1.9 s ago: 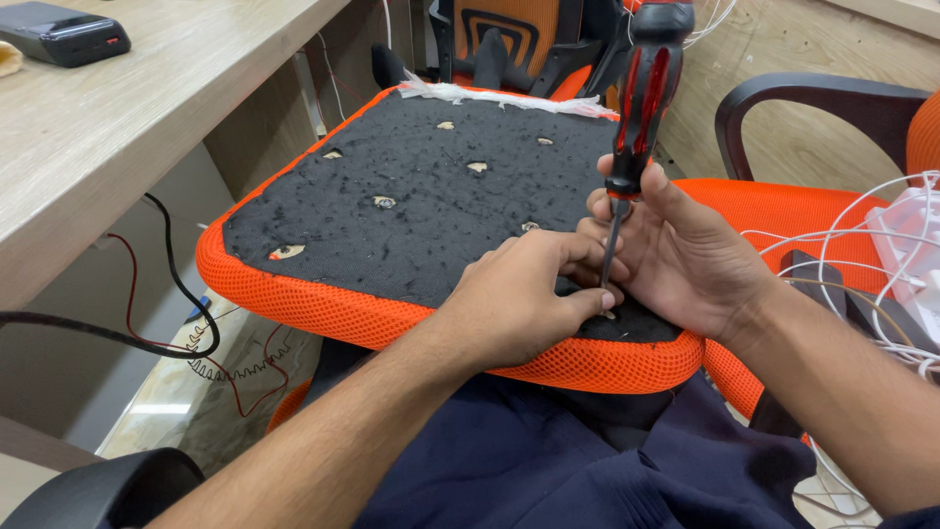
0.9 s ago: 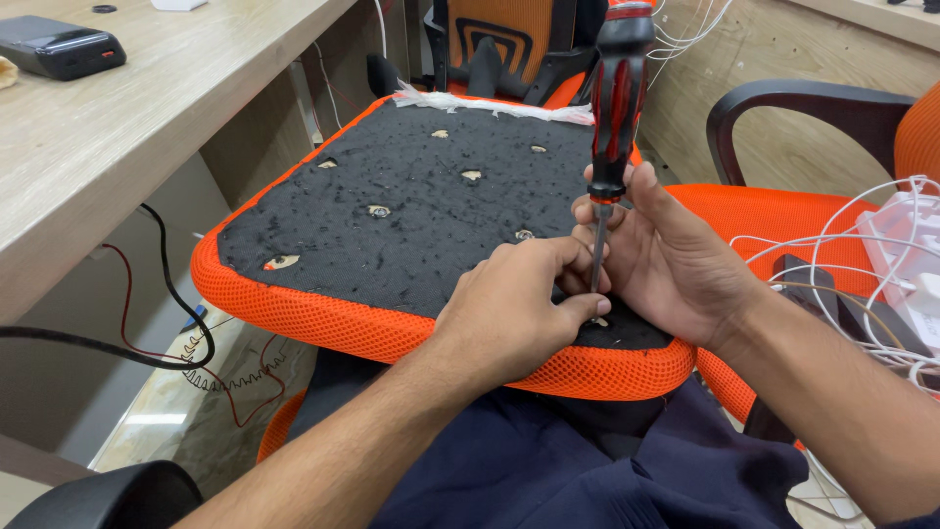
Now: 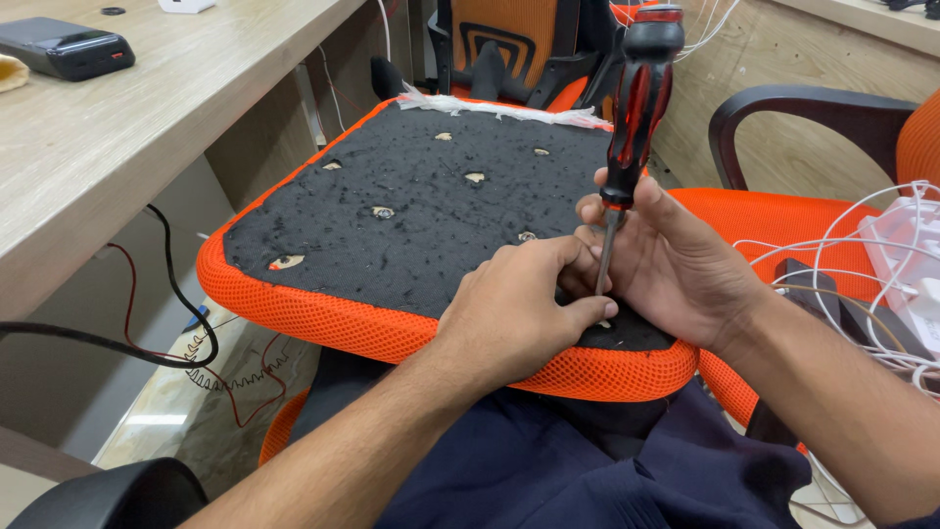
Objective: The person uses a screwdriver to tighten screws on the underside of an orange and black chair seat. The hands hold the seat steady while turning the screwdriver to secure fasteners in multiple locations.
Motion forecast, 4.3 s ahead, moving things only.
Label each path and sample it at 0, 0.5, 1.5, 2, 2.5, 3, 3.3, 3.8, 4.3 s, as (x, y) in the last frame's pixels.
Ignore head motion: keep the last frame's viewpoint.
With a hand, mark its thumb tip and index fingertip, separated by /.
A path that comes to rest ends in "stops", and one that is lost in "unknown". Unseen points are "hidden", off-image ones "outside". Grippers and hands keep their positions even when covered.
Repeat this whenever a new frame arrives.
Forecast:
left hand: (608, 313)/(592, 297) (607, 311)/(594, 299) (610, 307)/(598, 294) (606, 310)/(601, 297) (610, 307)/(611, 293) (606, 305)/(603, 295) (611, 300)/(616, 289) (607, 295)/(615, 277) (610, 297)/(612, 279)
right hand: (653, 177)/(597, 180) (663, 174)/(601, 200) (658, 185)/(597, 178) (656, 185)/(591, 170) (647, 174)/(600, 194) (655, 166)/(598, 208) (661, 174)/(609, 186) (657, 168)/(604, 179) (658, 168)/(612, 193)

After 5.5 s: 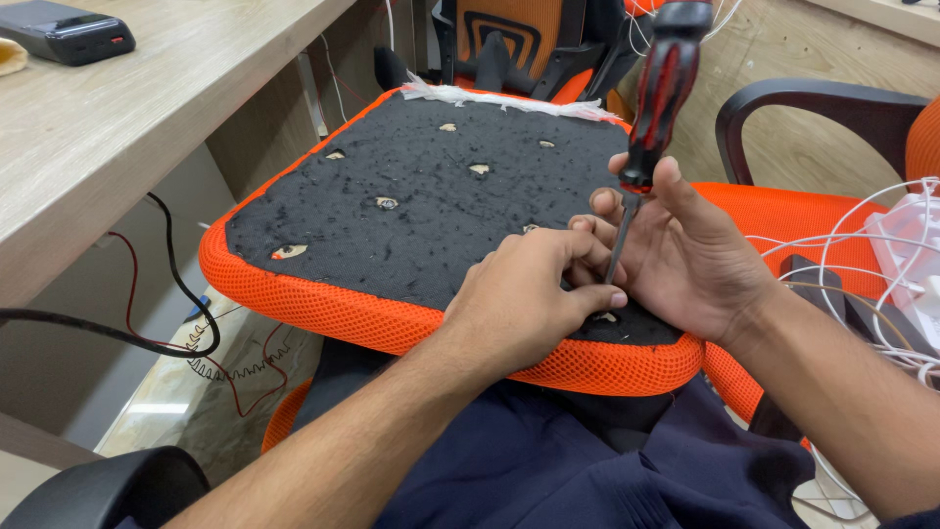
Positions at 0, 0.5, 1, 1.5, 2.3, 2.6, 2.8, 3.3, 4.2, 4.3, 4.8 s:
left hand: (618, 305)/(609, 293) (613, 307)/(608, 288) (616, 308)/(618, 284) (616, 309)/(617, 286) (610, 309)/(613, 289) (615, 309)/(609, 293) (618, 308)/(606, 290) (598, 318)/(618, 287) (608, 320)/(602, 306) (607, 320)/(596, 309) (605, 322)/(604, 309)
right hand: (675, 163)/(618, 168) (665, 155)/(615, 168) (672, 166)/(613, 164) (671, 162)/(611, 166) (665, 163)/(610, 169) (682, 167)/(613, 171) (674, 167)/(618, 169) (678, 165)/(619, 167) (667, 149)/(619, 176) (673, 155)/(616, 159) (685, 143)/(631, 151)

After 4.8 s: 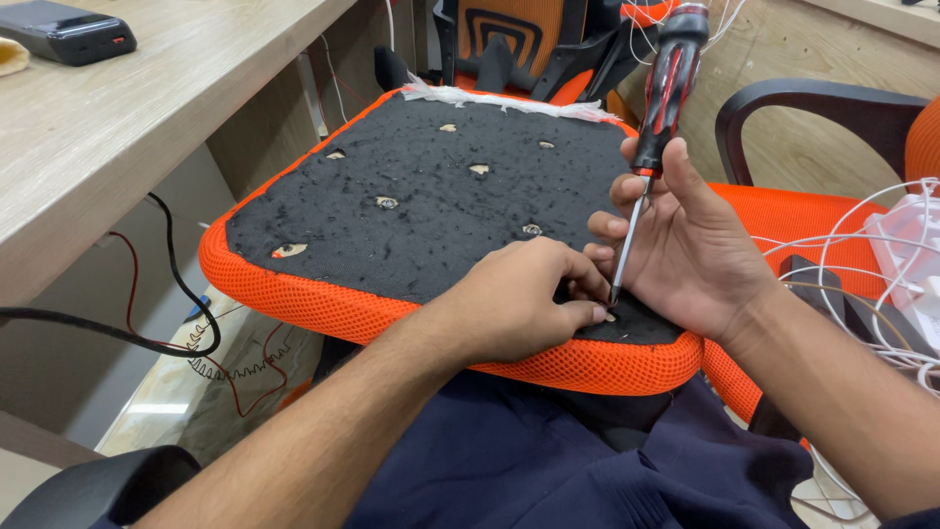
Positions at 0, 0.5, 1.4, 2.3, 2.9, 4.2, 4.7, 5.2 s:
red and black screwdriver: (649, 153) (621, 161) (612, 164) (615, 162) (636, 150) stops
right hand: (685, 144)/(631, 151) (646, 159)/(599, 175) (636, 163)/(591, 176) (639, 160)/(593, 175) (668, 151)/(615, 159) (661, 156)/(607, 165) stops

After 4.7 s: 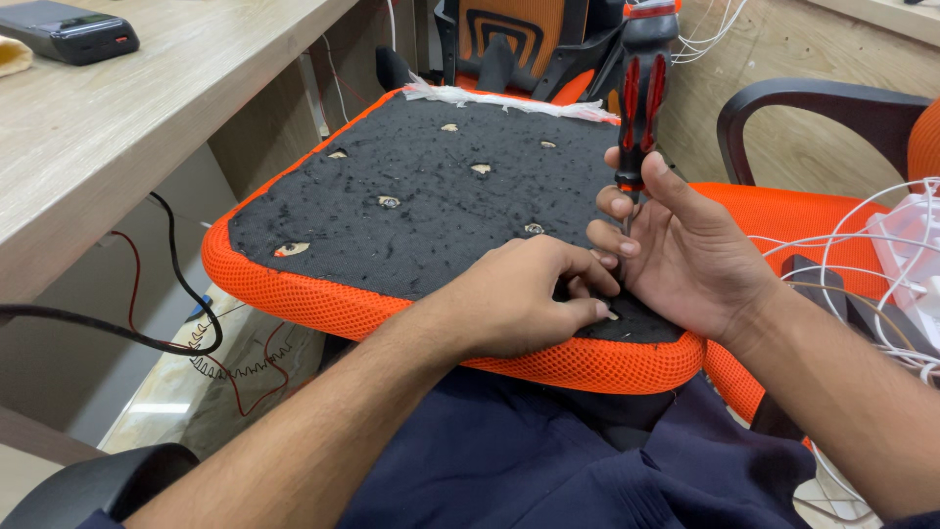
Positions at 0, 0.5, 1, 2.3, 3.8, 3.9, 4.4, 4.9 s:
red and black screwdriver: (633, 153) (634, 152) (653, 151) (647, 151) (647, 152) (646, 151) (642, 150) (652, 152)
left hand: (601, 315)/(609, 303) (601, 312)/(611, 302) (608, 315)/(601, 306) (615, 319)/(596, 307) (619, 318)/(590, 314) (618, 315)/(592, 315) (616, 308)/(599, 310) (618, 308)/(601, 306)
right hand: (664, 155)/(609, 164) (663, 154)/(609, 163) (688, 141)/(639, 151) (685, 146)/(631, 147) (684, 151)/(619, 149) (681, 151)/(613, 151) (677, 159)/(625, 177) (690, 161)/(627, 157)

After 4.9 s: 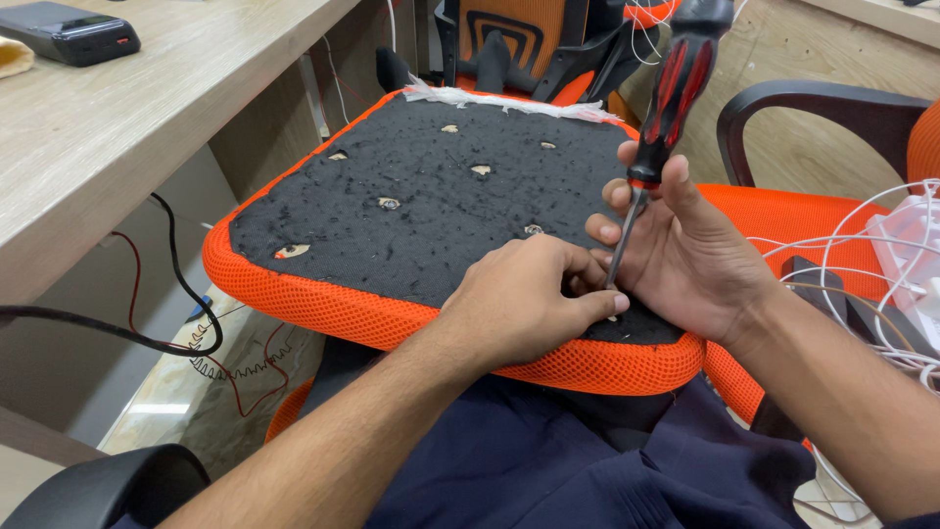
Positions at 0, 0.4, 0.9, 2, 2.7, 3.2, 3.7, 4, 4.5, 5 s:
red and black screwdriver: (652, 153) (632, 149) (641, 149) (647, 152) (642, 152) (648, 152) (635, 148) (645, 151) (645, 150) (654, 151)
left hand: (618, 309)/(601, 306) (609, 287)/(619, 283) (617, 291)/(624, 278) (611, 301)/(610, 289) (612, 299)/(597, 289) (612, 302)/(609, 288) (606, 292)/(608, 284) (613, 294)/(605, 287) (622, 295)/(601, 298) (625, 300)/(600, 298)
right hand: (689, 162)/(626, 158) (674, 155)/(624, 182) (677, 156)/(618, 163) (683, 163)/(624, 175) (680, 164)/(627, 178) (686, 164)/(621, 173) (678, 161)/(610, 168) (681, 156)/(605, 165) (679, 161)/(619, 178) (691, 157)/(620, 181)

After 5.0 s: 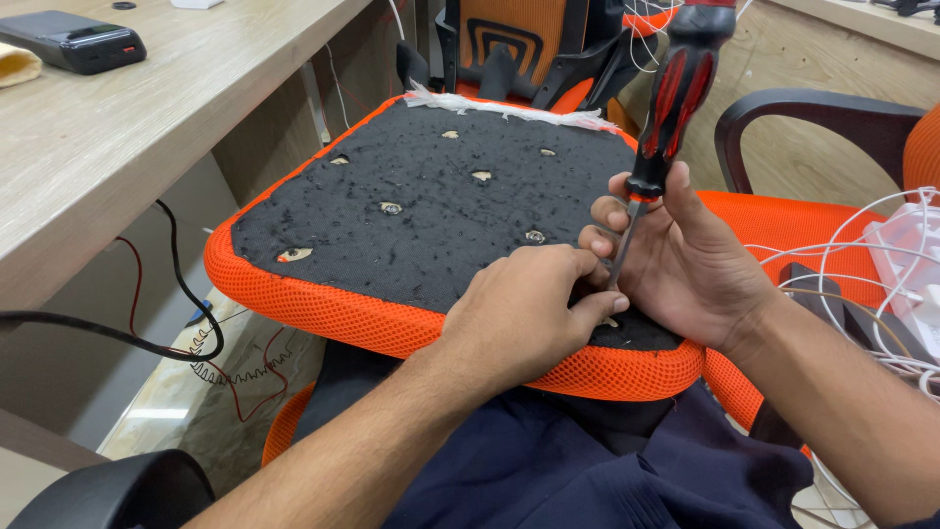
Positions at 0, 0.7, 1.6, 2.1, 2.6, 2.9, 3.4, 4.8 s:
left hand: (625, 306)/(601, 304) (623, 309)/(611, 303) (617, 306)/(616, 289) (617, 308)/(601, 296) (624, 315)/(606, 311) (628, 318)/(607, 311) (634, 315)/(603, 317) (623, 316)/(621, 296)
right hand: (689, 164)/(620, 188) (689, 168)/(631, 181) (682, 164)/(633, 189) (693, 165)/(637, 171) (678, 160)/(628, 181) (687, 159)/(624, 172) (700, 155)/(633, 174) (688, 168)/(622, 168)

